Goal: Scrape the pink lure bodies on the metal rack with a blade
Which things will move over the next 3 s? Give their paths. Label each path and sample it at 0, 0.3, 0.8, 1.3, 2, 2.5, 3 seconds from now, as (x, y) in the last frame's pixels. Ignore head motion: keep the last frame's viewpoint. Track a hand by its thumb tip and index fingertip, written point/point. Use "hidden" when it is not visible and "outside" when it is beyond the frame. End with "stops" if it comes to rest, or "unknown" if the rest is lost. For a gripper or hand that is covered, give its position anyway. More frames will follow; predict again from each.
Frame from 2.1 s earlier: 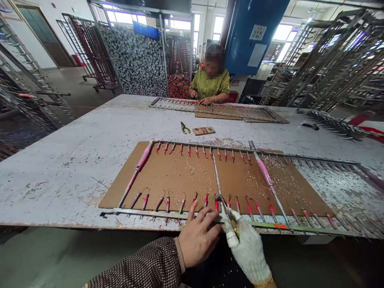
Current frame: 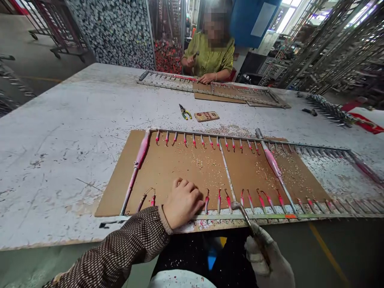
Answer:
small metal hammer with wooden handle: (249, 226) (253, 233) (255, 239) (256, 235) (255, 237) (240, 234) (258, 234)
left hand: (204, 202)/(199, 200) (213, 202)/(208, 198) (216, 206)/(216, 207) (216, 210)/(214, 211) stops

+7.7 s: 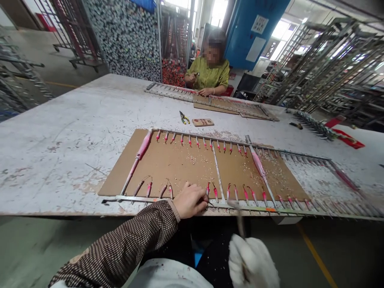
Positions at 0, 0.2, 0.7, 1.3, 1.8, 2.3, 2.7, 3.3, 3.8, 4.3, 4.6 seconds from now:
small metal hammer with wooden handle: (241, 229) (229, 228) (229, 224) (255, 231) (223, 225) (251, 230) (223, 226) (244, 225) (225, 226) (237, 222) (229, 222)
right hand: (231, 248)/(224, 233) (229, 244)/(224, 230) (231, 243)/(225, 226) (239, 239)/(236, 223) (231, 239)/(224, 222) (238, 237)/(236, 221) (235, 239)/(226, 222) (236, 234)/(232, 217) (232, 236)/(226, 220) (236, 235)/(231, 218) (236, 234)/(230, 218)

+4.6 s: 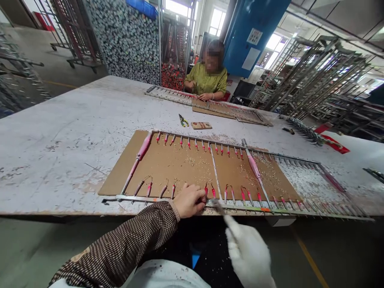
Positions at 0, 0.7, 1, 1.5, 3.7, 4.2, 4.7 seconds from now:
small metal hammer with wooden handle: (227, 222) (225, 223) (230, 223) (237, 222) (217, 225) (246, 223) hidden
right hand: (234, 233)/(228, 217) (234, 236)/(228, 220) (237, 237)/(231, 221) (235, 232)/(231, 216) (223, 241)/(223, 222) (228, 242)/(230, 224) unknown

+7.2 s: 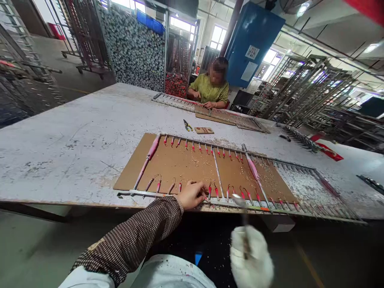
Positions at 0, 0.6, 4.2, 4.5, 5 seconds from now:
small metal hammer with wooden handle: (245, 222) (240, 216) (224, 224) (222, 222) (224, 228)
left hand: (202, 199)/(207, 194) (202, 199)/(207, 194) (213, 200)/(213, 201) stops
right hand: (229, 231)/(230, 218) (231, 233)/(233, 219) (230, 237)/(229, 231) stops

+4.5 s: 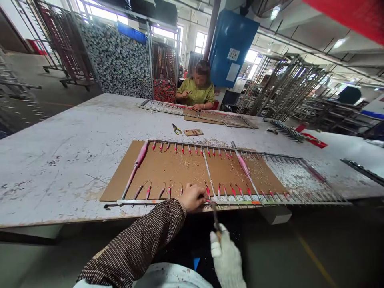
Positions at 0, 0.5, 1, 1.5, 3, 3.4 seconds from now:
small metal hammer with wooden handle: (216, 220) (218, 225) (237, 219) (248, 227) (252, 221) hidden
right hand: (220, 233)/(220, 230) (222, 236)/(222, 230) (227, 235)/(229, 226) (223, 234)/(223, 227) (231, 234)/(235, 221) unknown

